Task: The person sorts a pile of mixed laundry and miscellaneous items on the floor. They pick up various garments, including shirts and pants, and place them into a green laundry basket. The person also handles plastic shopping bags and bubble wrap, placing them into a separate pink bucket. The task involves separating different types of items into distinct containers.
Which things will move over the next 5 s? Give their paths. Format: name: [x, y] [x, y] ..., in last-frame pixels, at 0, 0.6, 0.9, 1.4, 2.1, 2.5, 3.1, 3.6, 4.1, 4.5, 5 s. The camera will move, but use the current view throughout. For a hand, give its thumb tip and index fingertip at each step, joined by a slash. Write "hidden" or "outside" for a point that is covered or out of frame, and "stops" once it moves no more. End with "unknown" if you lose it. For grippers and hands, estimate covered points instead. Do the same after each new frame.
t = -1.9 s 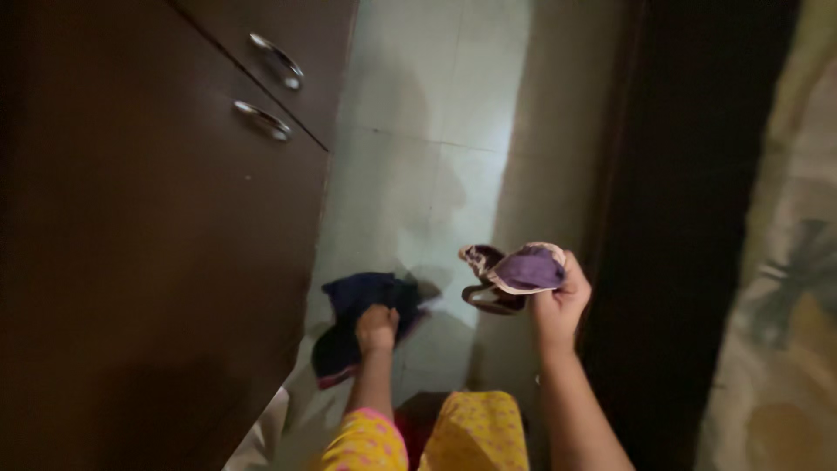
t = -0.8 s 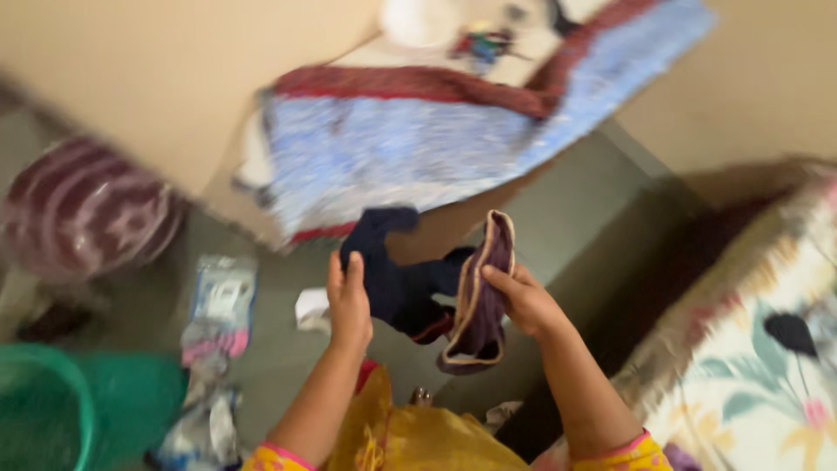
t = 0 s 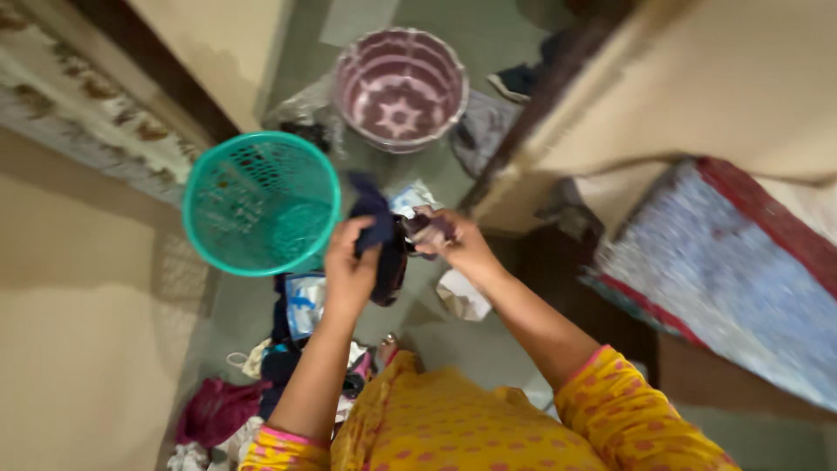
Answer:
purple underwear with beige trim: [429, 232] [243, 172] [265, 191] hidden hidden hidden hidden hidden hidden hidden hidden
navy underwear with maroon waistband: [378, 233] [238, 147] [250, 182] [235, 261] hidden hidden hidden hidden hidden hidden hidden
navy garment with turquoise patch: [280, 366] [280, 366] [280, 366] [280, 366] [280, 366] [306, 363] [261, 434] outside outside outside [274, 447]
off-white crumpled garment: hidden [261, 459] [261, 459] [261, 459] [261, 459] [261, 459] [261, 459] [273, 445] [269, 445] [219, 397] [246, 429]
left hand: [374, 243]/[369, 222] [229, 206]/[204, 189] [217, 247]/[193, 241] [195, 365]/[172, 372] [279, 443]/[269, 451] [314, 431]/[307, 437] [290, 443]/[263, 468] outside outside outside outside
right hand: [421, 247]/[423, 219] [240, 181]/[235, 159] [263, 186]/[256, 173] [237, 265]/[239, 260] [307, 376]/[305, 376] [332, 376]/[319, 372] [283, 446]/[275, 438] [291, 444]/[281, 459] [224, 457]/[219, 464] [148, 443]/[139, 453] outside

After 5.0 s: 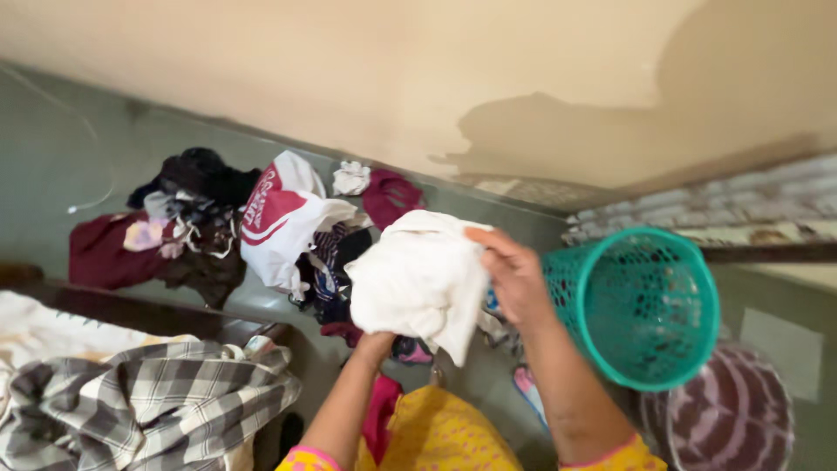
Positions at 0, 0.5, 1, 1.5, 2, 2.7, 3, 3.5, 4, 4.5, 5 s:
navy garment with turquoise patch: [396, 306] [497, 309] [628, 308] hidden hidden hidden hidden hidden hidden hidden hidden
off-white crumpled garment: [418, 281] [565, 281] [631, 285] [565, 287] [565, 287] [565, 287] [565, 287] [565, 287] [565, 287] [565, 287] hidden
navy underwear with red-striped waistband: [480, 269] [480, 269] [480, 269] [480, 269] [480, 269] [474, 274] [476, 274] [502, 280] [590, 289] [659, 310] [628, 300]
left hand: [408, 304]/[397, 274] [611, 342]/[631, 312] [580, 282]/[577, 270] [468, 284]/[464, 275] [443, 289]/[439, 282] [437, 285]/[433, 280] [438, 286]/[434, 280] [464, 296]/[466, 272] [577, 296]/[584, 285] [565, 275]/[562, 266] [429, 264]/[426, 257]
right hand: [482, 258]/[471, 235] [603, 324]/[630, 294] [687, 308]/[711, 298] [541, 304]/[537, 302] [474, 296]/[472, 275] [470, 300]/[468, 294] [481, 281]/[485, 281] [552, 280]/[536, 286] [575, 303]/[598, 269] [670, 324]/[689, 302] [575, 281]/[576, 265]

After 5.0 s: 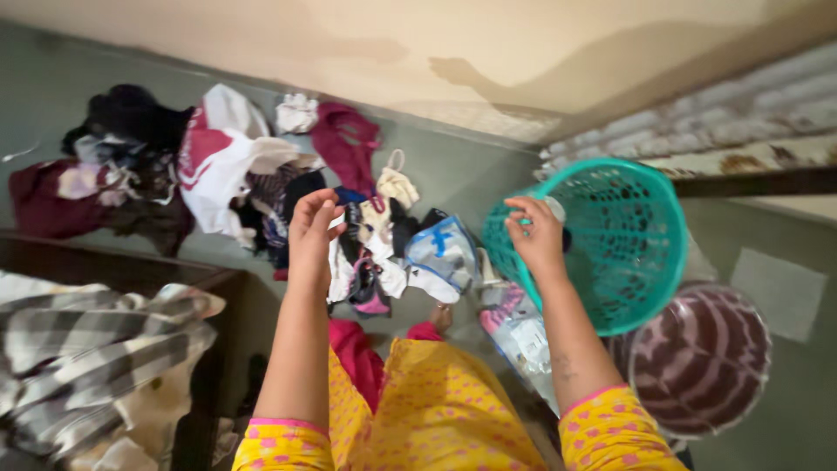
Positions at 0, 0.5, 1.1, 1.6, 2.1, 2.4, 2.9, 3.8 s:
white shopping bag with red logo: [222, 157] [222, 157] [220, 160] [212, 156] [208, 159] [213, 172] [214, 200] [215, 217]
left hand: [329, 204]/[329, 196] [239, 233]/[235, 228] [225, 225]/[222, 224] [226, 219]/[211, 214] [182, 187]/[180, 171] [187, 179]/[187, 172] [204, 197]/[221, 193] [124, 232]/[151, 212]
right hand: [510, 221]/[510, 203] [323, 217]/[316, 200] [251, 201]/[254, 183] [232, 171]/[230, 167] [231, 181]/[240, 151] [261, 194]/[261, 186] [235, 176]/[234, 169] [289, 222]/[280, 204]

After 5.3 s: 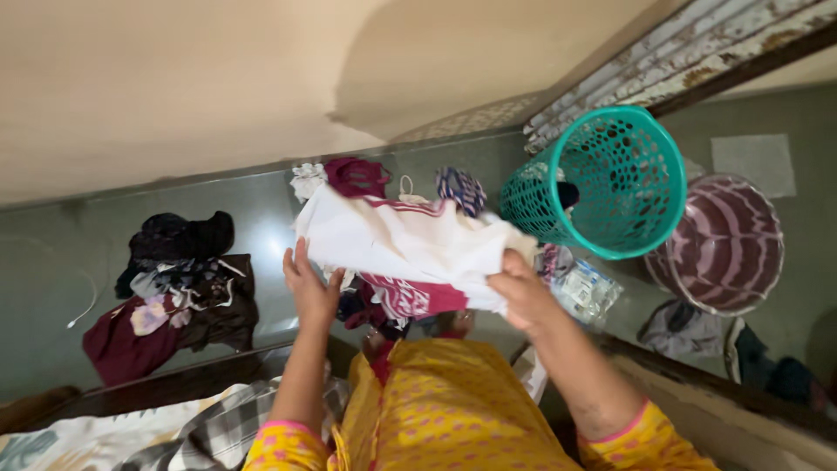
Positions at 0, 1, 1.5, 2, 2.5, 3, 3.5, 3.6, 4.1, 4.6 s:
white shopping bag with red logo: [412, 255] [700, 243] outside [679, 291] [649, 258] [662, 240] [603, 269] [584, 273] [618, 268] [656, 299]
navy and pink striped garment: [460, 191] [734, 201] [794, 183] hidden hidden hidden hidden hidden [659, 256] [659, 256]
left hand: [337, 274]/[307, 246] [558, 218]/[567, 206] [661, 242]/[674, 236] [659, 284]/[662, 282] [654, 290]/[647, 288] [643, 261]/[639, 261] [657, 272]/[655, 270] [642, 272]/[640, 271] [622, 275]/[598, 252] [644, 307]/[650, 311]
right hand: [486, 283]/[467, 257] outside/[832, 227] outside [698, 311]/[695, 298] [620, 310]/[632, 300] [676, 314]/[672, 315] [601, 316]/[636, 320] [593, 326]/[612, 338] [617, 328]/[615, 321] [703, 309]/[684, 301]

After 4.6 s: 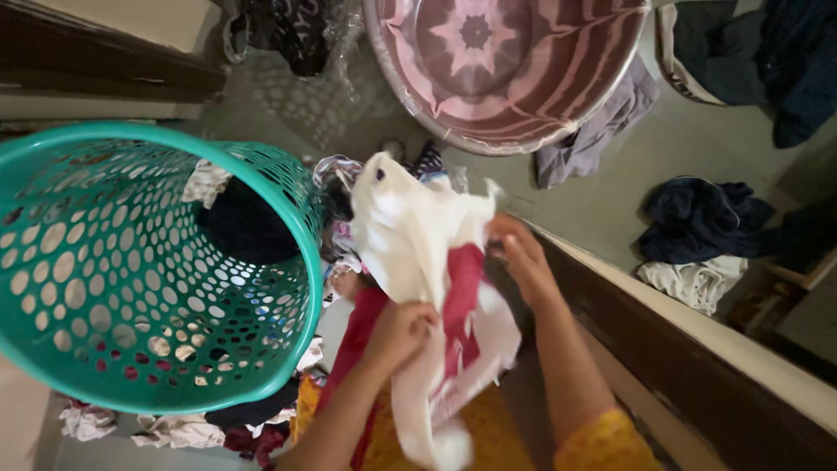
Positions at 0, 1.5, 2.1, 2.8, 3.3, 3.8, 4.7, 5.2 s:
white shopping bag with red logo: [432, 294] [434, 289] [393, 290] [512, 261] [430, 351] [368, 209] [348, 166] [339, 146]
dark navy briefs: hidden hidden hidden [393, 221] [393, 221] [397, 237] [400, 249] [435, 259]
left hand: [422, 326]/[434, 321] [340, 336]/[339, 302] [388, 331]/[393, 319] [397, 329]/[388, 298] [437, 321]/[448, 301] [383, 221]/[382, 207] [349, 177]/[361, 169] [400, 293]/[394, 276]
right hand: [508, 240]/[486, 231] [442, 292]/[410, 284] [444, 297]/[443, 277] [633, 250]/[645, 249] [461, 366]/[452, 367] [477, 263]/[479, 232] [424, 263]/[424, 259] [517, 254]/[511, 237]

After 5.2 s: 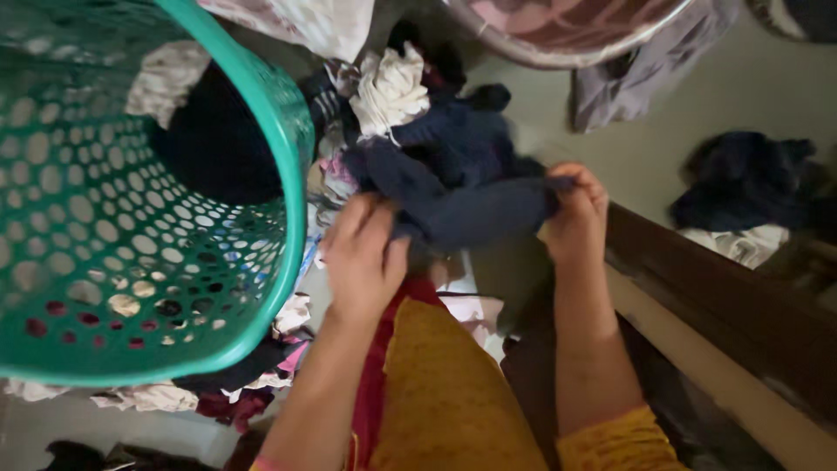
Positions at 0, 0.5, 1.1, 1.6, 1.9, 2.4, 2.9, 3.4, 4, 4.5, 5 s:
dark navy briefs: [458, 190] [205, 331] [42, 152] [207, 139] stops
blue sock with white stripes: [423, 136] [423, 136] [423, 136] [423, 136] [396, 152] [358, 188] [361, 184] [356, 213] [408, 341] hidden hidden
cream cloth: [388, 92] [388, 92] [388, 92] [388, 92] [388, 92] [388, 92] [385, 102] [414, 155] [480, 217] outside outside
left hand: [410, 233]/[402, 208] outside [57, 285]/outside [387, 210]/[382, 193] [388, 195]/[380, 161] [359, 220]/[360, 193] [367, 214]/[364, 173] [369, 237]/[359, 206] [394, 334]/[409, 287] outside outside
right hand: [567, 190]/[559, 167] outside [480, 201]/[471, 198] [458, 155]/[481, 112] [423, 166]/[420, 150] [443, 111]/[450, 88] [406, 120]/[411, 98] [483, 181]/[485, 160] [512, 269]/[497, 232] outside unknown

